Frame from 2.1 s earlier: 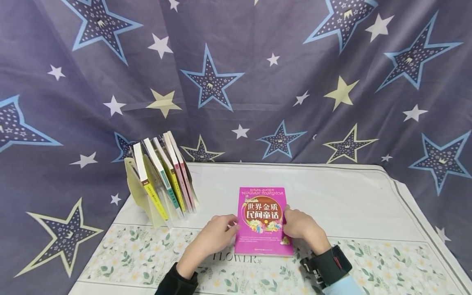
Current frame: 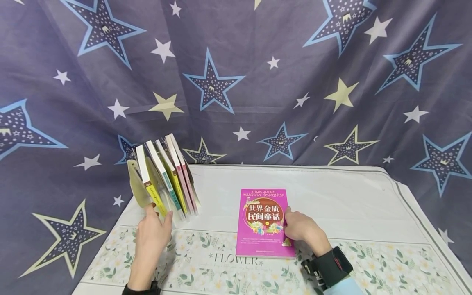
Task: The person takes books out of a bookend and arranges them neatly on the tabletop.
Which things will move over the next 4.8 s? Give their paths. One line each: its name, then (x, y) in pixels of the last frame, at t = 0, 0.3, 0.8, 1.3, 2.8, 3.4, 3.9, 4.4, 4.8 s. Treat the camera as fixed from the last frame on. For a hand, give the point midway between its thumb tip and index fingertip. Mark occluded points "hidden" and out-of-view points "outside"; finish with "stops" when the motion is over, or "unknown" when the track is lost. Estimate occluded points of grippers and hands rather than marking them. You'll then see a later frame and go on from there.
left hand: (154, 208) (156, 204) (152, 197) (152, 194) (155, 200) (153, 200) (152, 203) stops

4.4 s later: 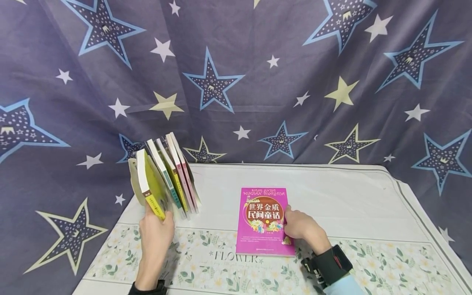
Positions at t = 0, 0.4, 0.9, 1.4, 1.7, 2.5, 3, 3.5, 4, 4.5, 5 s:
yellow paperback book: (150, 185) (148, 185) (147, 186) (146, 186) (144, 186) (143, 187) (142, 190) (140, 191) (147, 192) (157, 192) (167, 191)
left hand: (154, 202) (150, 203) (149, 204) (149, 207) (148, 209) (147, 212) (147, 215) (148, 222) (154, 222) (163, 222) (170, 218)

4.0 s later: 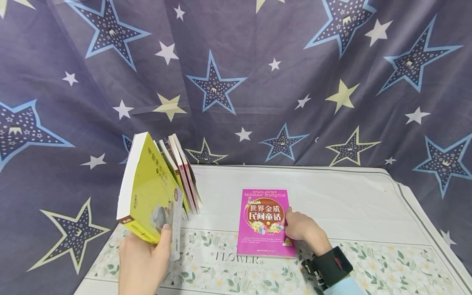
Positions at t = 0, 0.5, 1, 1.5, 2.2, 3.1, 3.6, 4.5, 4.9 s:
yellow paperback book: (150, 191) (160, 191) (170, 191) (179, 190) (193, 190) (208, 191) (215, 189) (224, 187) (228, 186)
left hand: (156, 221) (165, 221) (172, 217) (180, 215) (192, 214) (205, 217) (212, 212) (219, 208) (222, 207)
right hand: (277, 216) (277, 217) (277, 216) (278, 216) (278, 216) (278, 216) (278, 216) (267, 206) (249, 190)

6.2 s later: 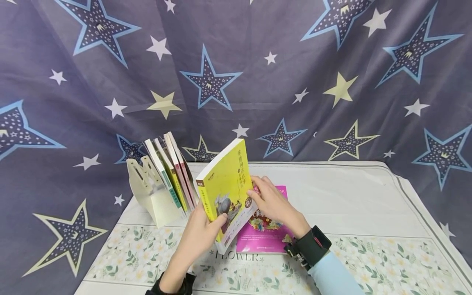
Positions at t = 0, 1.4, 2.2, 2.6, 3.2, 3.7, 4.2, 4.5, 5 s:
yellow paperback book: (227, 190) (238, 192) (243, 193) (244, 193) (248, 196) (251, 197) (255, 198) (257, 200) (260, 201)
left hand: (217, 202) (217, 196) (219, 195) (220, 193) (222, 194) (223, 195) (226, 193) stops
right hand: (237, 184) (251, 192) (257, 195) (259, 197) (261, 199) (265, 202) (267, 202) stops

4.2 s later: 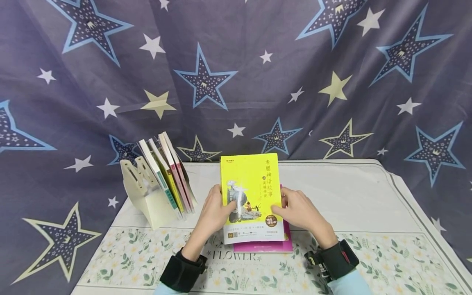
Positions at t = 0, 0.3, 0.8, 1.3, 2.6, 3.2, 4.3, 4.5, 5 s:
yellow paperback book: (251, 197) (253, 199) (256, 201) (259, 204) (262, 211) stops
left hand: (222, 193) (222, 193) (226, 191) (226, 191) (231, 205) (232, 210) (236, 210) stops
right hand: (264, 202) (263, 203) (267, 204) (268, 207) (269, 214) (270, 215) (273, 216) stops

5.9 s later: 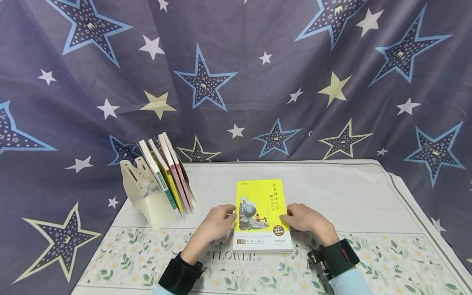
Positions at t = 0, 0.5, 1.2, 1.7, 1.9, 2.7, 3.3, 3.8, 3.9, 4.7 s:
left hand: (228, 210) (212, 207) (181, 205) (162, 199) (158, 196) (158, 192) stops

